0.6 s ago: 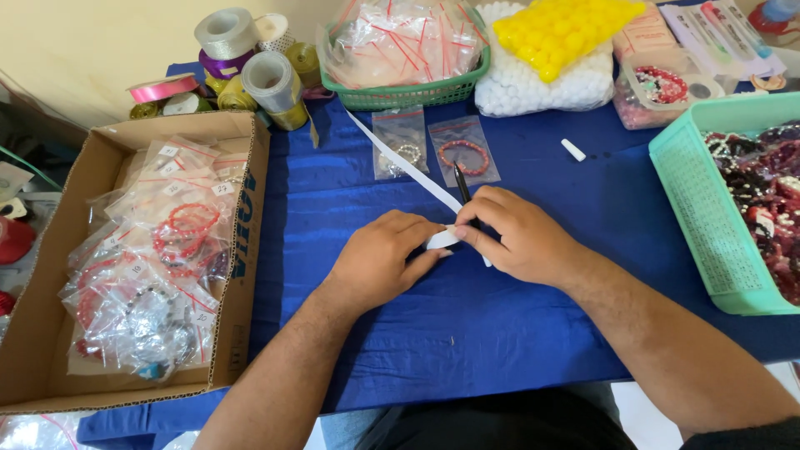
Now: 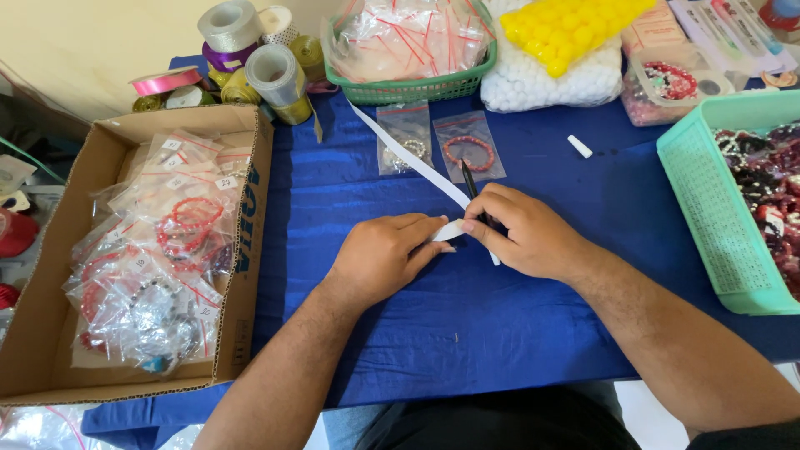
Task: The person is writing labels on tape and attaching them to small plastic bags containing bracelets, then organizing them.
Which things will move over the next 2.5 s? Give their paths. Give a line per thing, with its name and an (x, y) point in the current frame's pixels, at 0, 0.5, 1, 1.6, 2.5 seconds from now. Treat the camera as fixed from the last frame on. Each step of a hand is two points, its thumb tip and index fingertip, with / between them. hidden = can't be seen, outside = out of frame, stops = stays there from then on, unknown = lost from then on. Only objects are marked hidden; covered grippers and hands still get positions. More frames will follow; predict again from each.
black marker pen with white end: (479, 210) (476, 211) (501, 183) (508, 230) (503, 253)
right hand: (465, 230)/(474, 223) (464, 231)/(472, 221) (492, 230)/(484, 182) (492, 224)/(470, 196) (463, 248)/(464, 235)

